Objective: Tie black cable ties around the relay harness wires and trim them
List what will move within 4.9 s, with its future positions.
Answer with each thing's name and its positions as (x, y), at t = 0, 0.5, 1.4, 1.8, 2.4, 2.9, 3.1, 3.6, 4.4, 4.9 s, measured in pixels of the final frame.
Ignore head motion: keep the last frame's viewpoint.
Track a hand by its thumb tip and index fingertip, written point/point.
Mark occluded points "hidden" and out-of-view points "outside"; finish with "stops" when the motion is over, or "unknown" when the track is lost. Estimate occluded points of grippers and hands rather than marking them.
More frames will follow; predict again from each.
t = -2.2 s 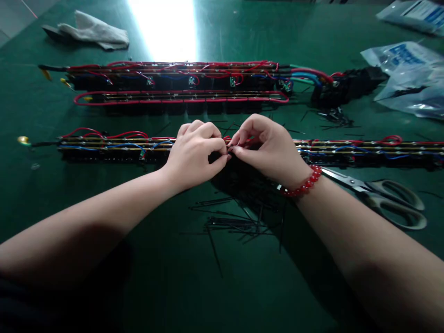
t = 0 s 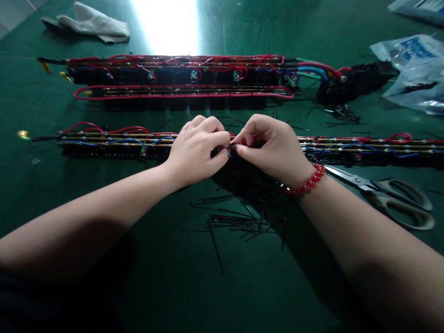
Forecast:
right hand: (237, 147)/(253, 146) (237, 147)/(251, 147) (239, 147)/(244, 148) (239, 146)/(243, 148) (237, 145)/(243, 147) (237, 145)/(243, 146) (238, 145)/(242, 146) (238, 145)/(243, 146) (238, 146)/(245, 147) (235, 148)/(242, 150)

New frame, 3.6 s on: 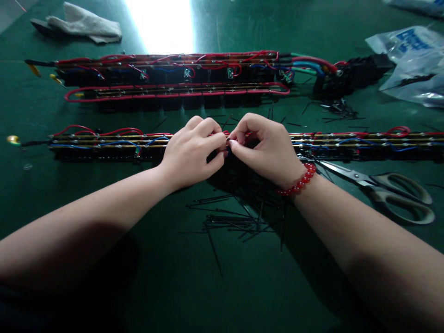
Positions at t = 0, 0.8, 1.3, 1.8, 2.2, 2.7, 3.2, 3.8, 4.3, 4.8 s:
left hand: (223, 148)/(219, 151) (222, 149)/(220, 151) (222, 147)/(221, 147) (225, 146)/(227, 140) (221, 143)/(226, 142) (207, 150)/(224, 145) (208, 154)/(228, 152) (216, 156)/(221, 157) (216, 159)/(223, 158) (225, 149)/(221, 152)

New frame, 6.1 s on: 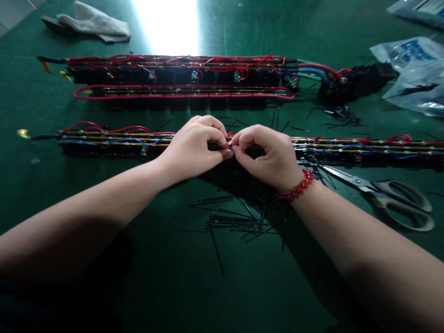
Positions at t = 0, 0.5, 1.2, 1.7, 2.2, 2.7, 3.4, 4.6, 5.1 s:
right hand: (235, 148)/(240, 154) (237, 148)/(241, 156) (233, 155)/(228, 145) (233, 151)/(230, 147) (235, 151)/(230, 146) (235, 154)/(228, 147) stops

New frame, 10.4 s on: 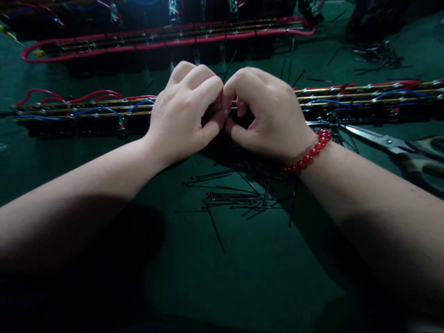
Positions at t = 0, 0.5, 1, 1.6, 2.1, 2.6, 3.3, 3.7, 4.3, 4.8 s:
left hand: (220, 112)/(219, 110) (219, 111)/(223, 111) (218, 111)/(228, 108) (219, 110)/(226, 110) (219, 112)/(224, 111) (220, 111)/(225, 111) (213, 114)/(225, 103) (214, 112)/(223, 105) (218, 107)/(221, 110) (223, 104)/(224, 107)
right hand: (230, 116)/(229, 110) (230, 118)/(228, 111) (231, 119)/(225, 111) (231, 119)/(225, 111) (232, 118)/(228, 111) (230, 118)/(228, 111) (231, 114)/(228, 109) (234, 108)/(229, 106) (227, 101)/(228, 87) (227, 92)/(228, 90)

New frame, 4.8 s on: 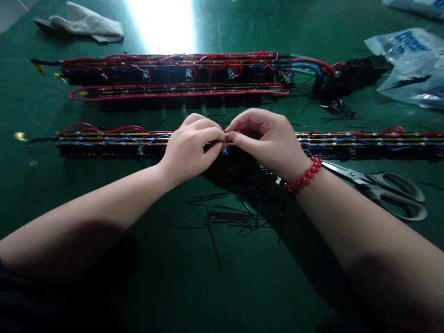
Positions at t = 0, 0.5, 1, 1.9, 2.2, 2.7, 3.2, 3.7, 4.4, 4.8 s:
grey-handled scissors: (372, 185) (372, 185) (372, 185) (372, 185) (372, 185) (372, 185) (372, 185) (372, 185) (376, 190) (413, 187)
black cable tie: (227, 136) (227, 137) (225, 139) (229, 141) (229, 140) (226, 149) hidden hidden hidden hidden
left hand: (223, 141)/(224, 143) (223, 140)/(222, 144) (222, 139)/(220, 144) (226, 144)/(220, 149) (226, 144)/(223, 142) (221, 144)/(219, 146) (224, 146)/(223, 146) (224, 143)/(224, 138) (224, 141)/(215, 138) (223, 141)/(214, 138)
right hand: (227, 136)/(228, 134) (228, 136)/(231, 140) (224, 139)/(229, 141) (233, 139)/(232, 144) (233, 138)/(233, 143) (230, 149)/(232, 153) (245, 159)/(244, 160) (348, 162)/(347, 164) (381, 201)/(395, 198) (376, 205)/(432, 196)

